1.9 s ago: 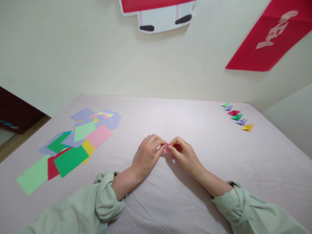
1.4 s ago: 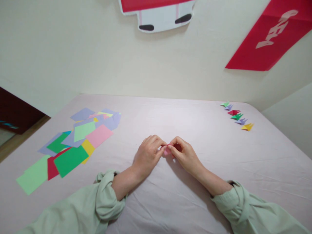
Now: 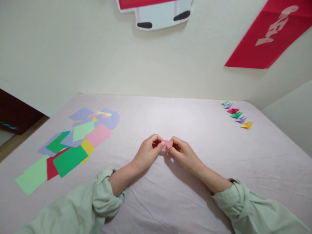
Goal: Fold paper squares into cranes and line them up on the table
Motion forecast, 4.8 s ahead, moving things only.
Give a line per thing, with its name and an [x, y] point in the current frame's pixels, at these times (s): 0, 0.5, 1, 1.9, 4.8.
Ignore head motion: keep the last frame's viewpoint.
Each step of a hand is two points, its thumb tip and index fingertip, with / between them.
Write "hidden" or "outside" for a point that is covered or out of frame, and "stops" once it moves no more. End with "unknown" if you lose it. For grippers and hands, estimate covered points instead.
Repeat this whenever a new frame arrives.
left hand: [164, 143]/[165, 145] [164, 143]/[163, 147] [160, 147]/[162, 144] [162, 157]/[167, 150] [153, 152]/[166, 150]
right hand: [167, 145]/[172, 151] [170, 143]/[178, 153] [174, 153]/[170, 155] [171, 146]/[167, 146] unknown

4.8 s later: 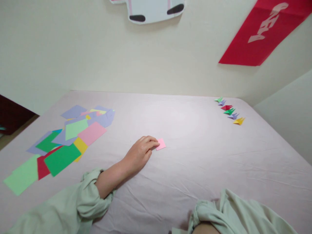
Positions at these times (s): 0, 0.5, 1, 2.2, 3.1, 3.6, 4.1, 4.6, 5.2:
left hand: [148, 149]/[161, 147] [148, 150]/[161, 147] [150, 150]/[159, 147] [161, 148]/[157, 151] [157, 145]/[154, 147] [161, 146]/[159, 144] [160, 144]/[161, 146] [158, 141]/[157, 141] [160, 143]/[160, 143]

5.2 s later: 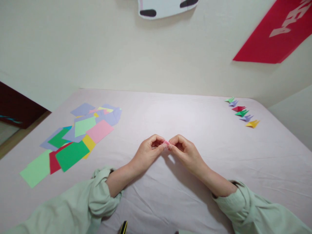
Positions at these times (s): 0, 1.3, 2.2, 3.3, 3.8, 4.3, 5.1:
small pink origami paper: [166, 144] [166, 145] [166, 142] [166, 152] [165, 149] [162, 145] [165, 141]
left hand: [168, 144]/[167, 144] [166, 143]/[166, 146] [165, 140]/[164, 143] [167, 147]/[164, 154] [164, 143]/[161, 151] [161, 138]/[158, 147] [163, 138]/[162, 143]
right hand: [167, 145]/[170, 148] [167, 146]/[170, 144] [167, 144]/[170, 146] [167, 148]/[172, 155] [167, 148]/[173, 155] [169, 147]/[177, 155] [171, 145]/[171, 147]

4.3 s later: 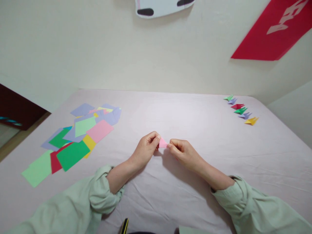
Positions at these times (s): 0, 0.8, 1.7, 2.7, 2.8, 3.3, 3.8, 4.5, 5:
small pink origami paper: [162, 144] [164, 140] [166, 142] [162, 141] [162, 141] [166, 139] [167, 141] [167, 129] [166, 130]
left hand: [161, 137]/[158, 145] [163, 136]/[162, 141] [164, 143]/[164, 147] [165, 141]/[165, 144] [165, 141]/[164, 144] [160, 140]/[162, 139] [164, 144]/[166, 142] [165, 131]/[166, 131] [163, 130]/[164, 134]
right hand: [169, 145]/[177, 153] [170, 143]/[171, 145] [172, 142]/[172, 144] [168, 141]/[167, 143] [168, 141]/[167, 144] [172, 136]/[172, 141] [172, 138]/[168, 140] [169, 125]/[168, 128] [169, 126]/[167, 129]

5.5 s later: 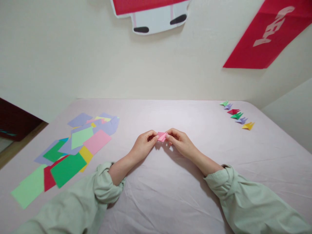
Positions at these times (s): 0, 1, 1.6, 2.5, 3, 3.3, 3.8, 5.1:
left hand: [159, 137]/[161, 140] [162, 138]/[165, 141] [159, 142]/[166, 143] [158, 136]/[156, 134] [157, 135]/[155, 133] [157, 135]/[155, 133] [158, 136]/[156, 133] [159, 136]/[157, 138]
right hand: [166, 136]/[164, 138] [167, 137]/[168, 141] [171, 131]/[172, 136] [163, 139]/[164, 141] [162, 141]/[162, 143] [161, 143]/[161, 143] [162, 144]/[162, 143] [167, 140]/[165, 134]

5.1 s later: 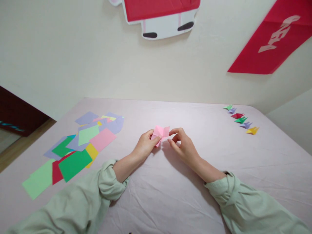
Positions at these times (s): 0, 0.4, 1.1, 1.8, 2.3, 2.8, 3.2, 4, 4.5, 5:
small pink origami paper: [160, 135] [166, 136] [167, 136] [166, 137] [165, 137] [165, 139] [165, 141] stops
left hand: [163, 136]/[161, 138] [159, 134]/[159, 127] [164, 140]/[165, 141] [165, 140]/[164, 139] [165, 141]/[164, 142] [165, 139]/[164, 145] [165, 140]/[163, 148] [167, 141]/[167, 148] stops
right hand: [171, 140]/[169, 135] [173, 139]/[170, 140] [172, 140]/[172, 144] [167, 140]/[168, 139] [167, 140]/[168, 142] [167, 142]/[168, 145] [166, 141]/[167, 144] [167, 139]/[168, 142] [167, 139]/[167, 138] [168, 140]/[168, 141]

